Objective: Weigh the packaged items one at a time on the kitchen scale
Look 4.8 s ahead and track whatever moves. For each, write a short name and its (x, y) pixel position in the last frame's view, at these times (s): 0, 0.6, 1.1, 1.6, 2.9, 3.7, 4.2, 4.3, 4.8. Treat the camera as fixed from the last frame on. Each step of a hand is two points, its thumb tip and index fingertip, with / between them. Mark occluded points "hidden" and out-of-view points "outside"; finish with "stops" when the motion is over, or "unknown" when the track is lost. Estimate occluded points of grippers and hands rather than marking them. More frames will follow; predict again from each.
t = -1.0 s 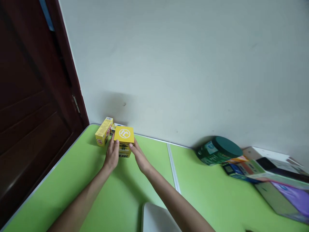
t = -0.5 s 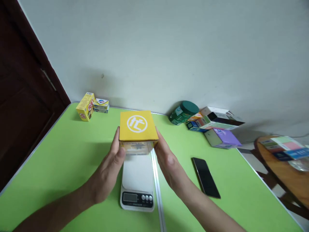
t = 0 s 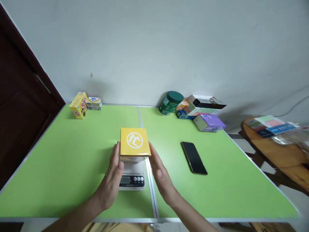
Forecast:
yellow cube box: (134, 144) (134, 142) (176, 127) (205, 115) (199, 117) stops
long yellow snack box: (79, 104) (79, 104) (79, 104) (79, 104) (79, 104) (99, 124) (133, 149) (133, 149) (130, 149)
left hand: (121, 158)/(118, 142) (102, 155)/(108, 144) (176, 147)/(160, 126) unknown
right hand: (159, 168)/(152, 145) (169, 160)/(157, 143) (201, 139)/(190, 120) (230, 108)/(215, 109) (107, 123)/(105, 122) (114, 127)/(117, 117) (146, 156)/(150, 138) (151, 157)/(154, 140) (150, 157)/(153, 142)

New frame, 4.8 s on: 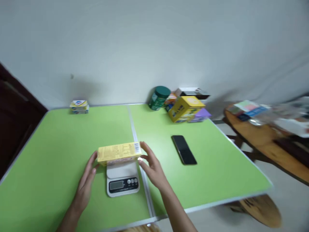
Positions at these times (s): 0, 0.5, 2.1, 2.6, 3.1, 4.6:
long yellow snack box: (119, 153) (166, 133) (205, 119) stops
yellow and white soap box: (79, 104) (79, 104) (79, 104) (80, 105) (91, 113) (122, 158)
left hand: (96, 167)/(94, 152) (158, 143)/(150, 132) (106, 130)/(108, 124) (76, 110)/(74, 108) (87, 126)/(81, 116) (98, 169)/(106, 158)
right hand: (139, 159)/(141, 143) (186, 137)/(187, 127) (129, 133)/(127, 131) (87, 112)/(88, 105) (100, 123)/(98, 110) (139, 169)/(138, 155)

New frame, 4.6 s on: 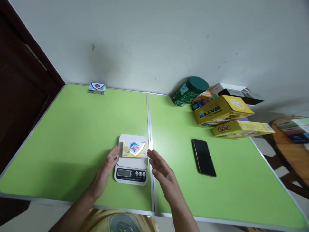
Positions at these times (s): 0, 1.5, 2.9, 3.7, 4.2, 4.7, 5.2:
yellow and white soap box: (134, 150) (249, 140) hidden (240, 141) stops
blue and white soap box: (97, 88) hidden (99, 88) (133, 142) (133, 150) (133, 149) (182, 155)
left hand: (109, 156)/(118, 146) (262, 157)/(256, 153) (93, 84)/(92, 84) (116, 155)/(119, 140) (101, 154)/(105, 142) (115, 158)/(120, 146) (176, 169)/(171, 150)
right hand: (153, 167)/(153, 151) (264, 143)/(262, 136) (104, 84)/(102, 86) (151, 152)/(145, 138) (175, 166)/(163, 151) (154, 160)/(147, 148) (211, 176)/(203, 158)

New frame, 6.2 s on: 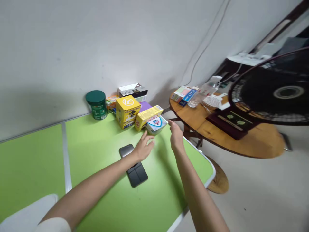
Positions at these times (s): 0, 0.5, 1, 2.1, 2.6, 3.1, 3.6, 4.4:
dark green jar: (97, 104) (97, 104) (97, 104) (97, 105) (61, 128) outside outside outside
left hand: (154, 142)/(155, 139) (95, 191)/(104, 186) outside (79, 100)/(86, 99) (12, 131)/(46, 120) unknown
right hand: (171, 121)/(164, 120) (97, 206)/(89, 190) outside/(59, 217) (101, 94)/(106, 93) (67, 116)/(76, 108) outside/(24, 204) outside/(19, 223) outside

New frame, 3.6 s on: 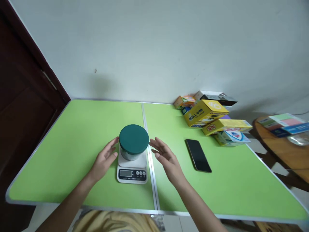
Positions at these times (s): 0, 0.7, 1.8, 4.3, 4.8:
yellow cube box: (205, 113) (205, 113) (205, 113) (136, 137) (136, 137)
dark green jar: (133, 142) (120, 123) (77, 94) stops
left hand: (118, 150)/(117, 137) (112, 129)/(110, 115) (66, 90)/(64, 89) (121, 139)/(129, 129) (107, 143)/(116, 132)
right hand: (156, 152)/(155, 138) (118, 131)/(124, 117) (80, 101)/(81, 93) (148, 140)/(143, 129) (165, 137)/(152, 132)

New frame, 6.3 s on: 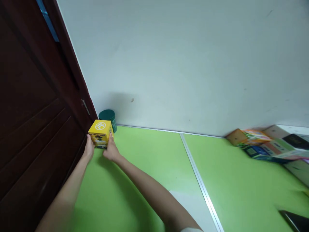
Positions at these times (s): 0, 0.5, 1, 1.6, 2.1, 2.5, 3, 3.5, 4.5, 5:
blue and white soap box: outside outside outside outside outside outside outside (199, 227) (193, 220) (105, 159)
right hand: (104, 154)/(111, 133) (116, 164)/(118, 139) (171, 228)/(152, 185) outside outside outside outside outside outside/(213, 226) (105, 181)/(108, 164)

